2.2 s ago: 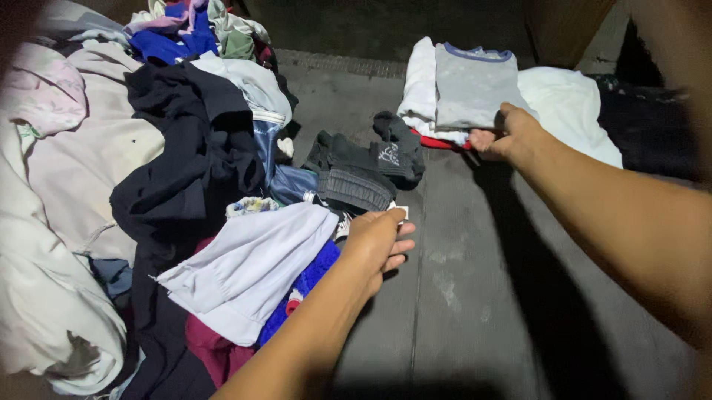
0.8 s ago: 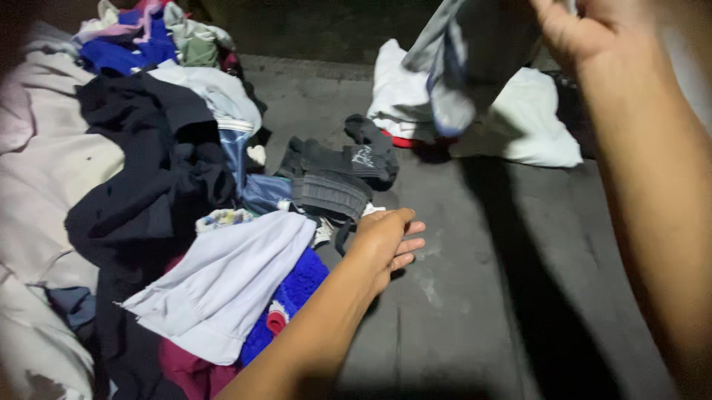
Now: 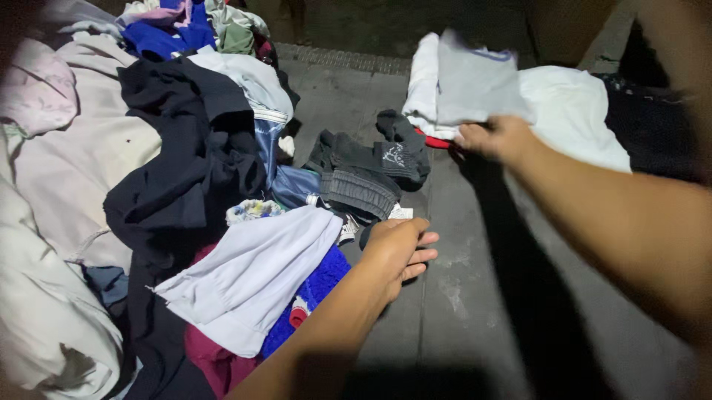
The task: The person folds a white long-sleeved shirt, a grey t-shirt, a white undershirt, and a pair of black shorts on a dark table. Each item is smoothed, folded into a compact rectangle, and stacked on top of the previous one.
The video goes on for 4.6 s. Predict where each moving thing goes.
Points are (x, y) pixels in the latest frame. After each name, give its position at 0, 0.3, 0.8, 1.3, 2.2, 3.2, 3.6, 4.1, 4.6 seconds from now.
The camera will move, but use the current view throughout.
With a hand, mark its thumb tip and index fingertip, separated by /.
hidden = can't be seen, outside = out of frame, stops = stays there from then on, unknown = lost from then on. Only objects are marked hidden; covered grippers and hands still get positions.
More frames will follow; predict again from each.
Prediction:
small white pants: (254, 272) (254, 272) (254, 272) (229, 285) (560, 388) (664, 390) (663, 385) outside (589, 388)
left hand: (424, 225)/(424, 226) (417, 227)/(417, 227) (400, 247)/(393, 244) (335, 298)/(323, 281) (521, 318)/(511, 313) (534, 375)/(527, 328) (542, 363)/(550, 343) (688, 240)/outside outside
right hand: (494, 118)/(479, 119) (472, 130)/(462, 133) (377, 197)/(385, 154) (327, 241)/(312, 216) (612, 332)/(549, 309) outside/(626, 370) (630, 383)/(626, 381) outside outside

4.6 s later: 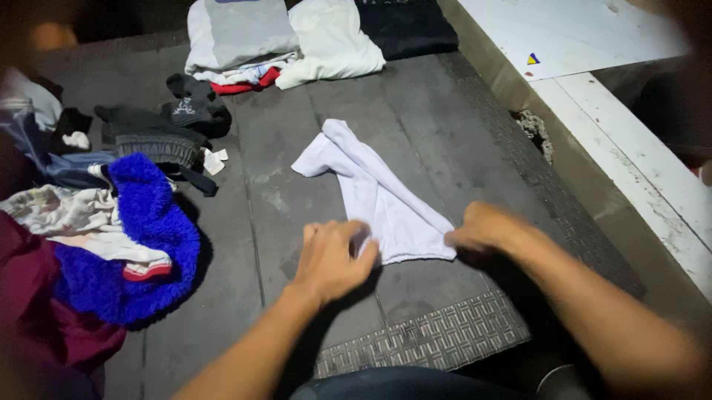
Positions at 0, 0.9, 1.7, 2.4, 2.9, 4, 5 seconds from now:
small white pants: (384, 206) (384, 209) (376, 159) (393, 160) (393, 144) (396, 154) (394, 162)
left hand: (369, 245)/(363, 235) (360, 177)/(340, 155) (298, 143)/(277, 132) (403, 107)/(376, 54) (384, 212)/(380, 182) (372, 221)/(360, 200) (355, 178)/(361, 172)
right hand: (449, 234)/(472, 235) (370, 149)/(380, 141) (337, 227)/(335, 209) (422, 206)/(436, 186) (409, 209)/(404, 186) (418, 235)/(400, 201) (410, 208)/(405, 194)

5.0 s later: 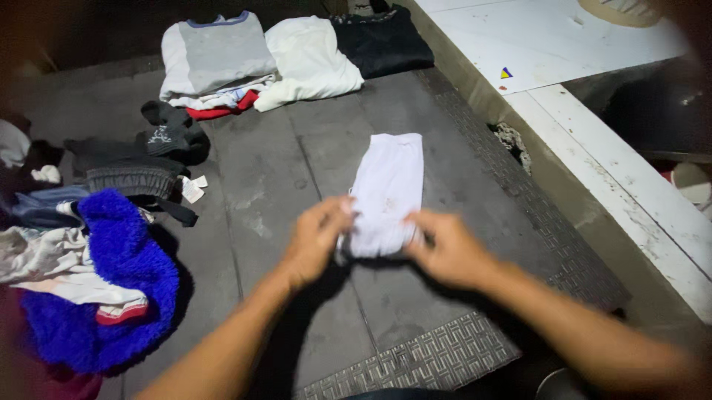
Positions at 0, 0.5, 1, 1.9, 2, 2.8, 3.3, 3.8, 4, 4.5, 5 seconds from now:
small white pants: (387, 194) (400, 168) (401, 153) (215, 50) (214, 51) (207, 49) (194, 48) stops
black shorts with grey waistband: (125, 172) (125, 172) (125, 172) (125, 172) (125, 172) (125, 172) (125, 172) (165, 117) (215, 101) (330, 107) (377, 183)
left hand: (349, 211)/(354, 202) (336, 203)/(328, 190) (317, 219)/(305, 202) (240, 176)/(235, 169) (244, 176)/(239, 168) (246, 194)/(242, 183) (240, 209)/(236, 203) (221, 175)/(139, 131) (213, 159)/(186, 126) (270, 109)/(268, 70) (342, 248)/(321, 219)
right hand: (405, 239)/(400, 224) (412, 133)/(438, 100) (382, 173)/(393, 167) (246, 102)/(228, 61) (243, 105)/(223, 67) (245, 100)/(224, 82) (181, 194)/(150, 157) (193, 96)/(182, 91) (249, 73)/(247, 79) (402, 49)/(391, 55) (446, 222)/(472, 188)

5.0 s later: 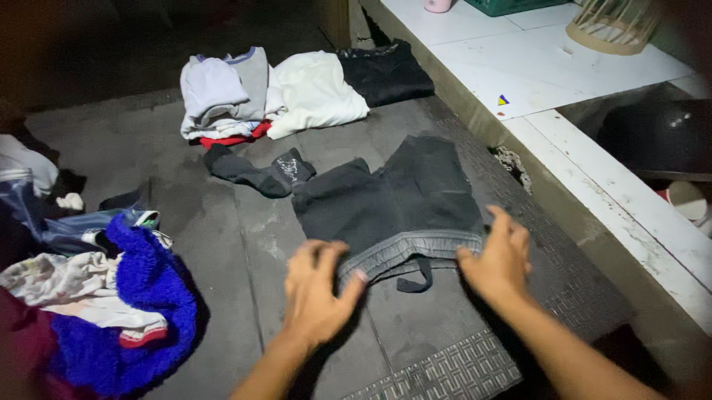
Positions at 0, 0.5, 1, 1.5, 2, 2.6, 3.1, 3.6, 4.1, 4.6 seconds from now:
black shorts with grey waistband: (392, 211) (409, 207) (428, 214) (438, 202) (440, 209) (448, 201) (428, 186) (431, 204) (306, 159) (229, 66)
left hand: (358, 275)/(337, 246) (350, 218)/(351, 225) (387, 128)/(372, 124) (463, 267)/(428, 214) (417, 297)/(428, 233) (422, 222)/(405, 222) (403, 204)/(375, 179) (402, 207)/(399, 211) (240, 132)/(263, 144) (166, 164)/(182, 168)
right hand: (458, 248)/(483, 214) (362, 266)/(362, 218) (445, 233)/(446, 210) (469, 227)/(475, 211) (463, 293)/(440, 232) (461, 168)/(455, 151) (424, 211)/(417, 175) (443, 185)/(451, 180) (336, 165)/(314, 176) (252, 74)/(238, 83)

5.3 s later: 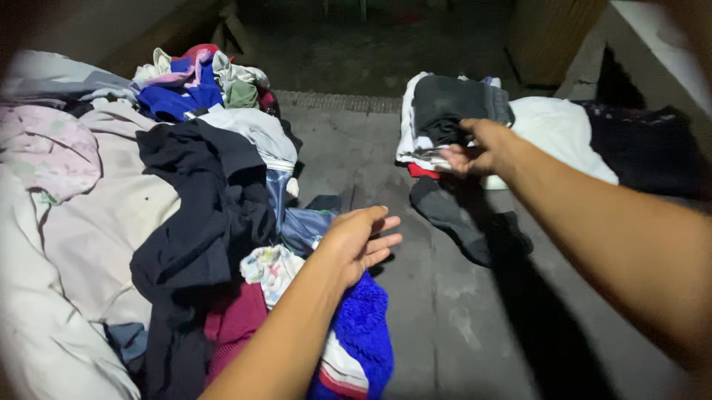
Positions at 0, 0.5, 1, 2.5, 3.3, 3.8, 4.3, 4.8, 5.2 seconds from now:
black shorts with grey waistband: (458, 109) (479, 111) stops
blue patterned shorts with white trim: (298, 222) (302, 208) (335, 190) (637, 308) (705, 306) (647, 335) (618, 329) (643, 360) (671, 384)
left hand: (382, 210)/(386, 210) (312, 222)/(307, 214) (345, 247)/(276, 194) (605, 366)/(596, 327) (681, 220)/(698, 198) (487, 301)/(475, 267) outside/(569, 399) outside (515, 374)/(488, 367)
right hand: (463, 122)/(455, 141) (326, 230)/(328, 209) (378, 194)/(369, 185) outside outside outside/(684, 392) outside outside (605, 379)/(586, 356)

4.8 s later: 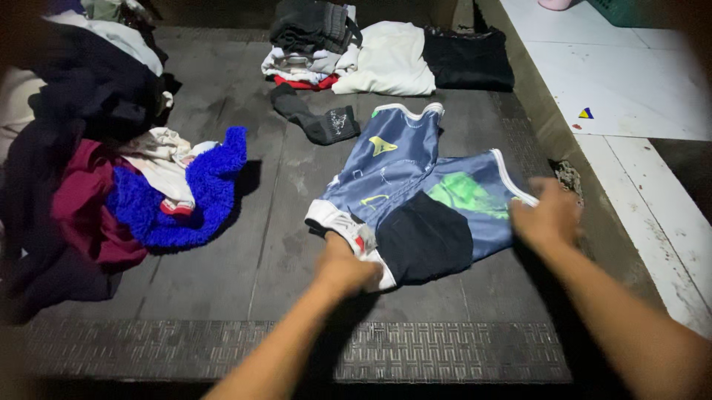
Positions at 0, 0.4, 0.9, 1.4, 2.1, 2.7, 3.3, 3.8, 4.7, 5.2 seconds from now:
blue patterned shorts with white trim: (417, 200) (421, 205) (406, 207) (404, 186) (390, 192) (400, 166) (368, 163) (368, 147) (377, 154) (375, 154)
left hand: (375, 257)/(350, 245) (322, 211)/(313, 217) (325, 233)/(309, 196) (332, 229)/(310, 182) (378, 285)/(363, 215) (331, 200)/(332, 180) (296, 169)/(280, 176) (323, 191)/(292, 187) (312, 184)/(316, 193) (313, 183)/(313, 192)
right hand: (513, 208)/(532, 189) (363, 194)/(354, 183) (351, 160)/(353, 155) (368, 213)/(368, 188) (490, 263)/(467, 219) (490, 105)/(485, 84) (366, 151)/(368, 131) (364, 176)/(366, 163) (313, 191)/(324, 185) (318, 189)/(326, 188)

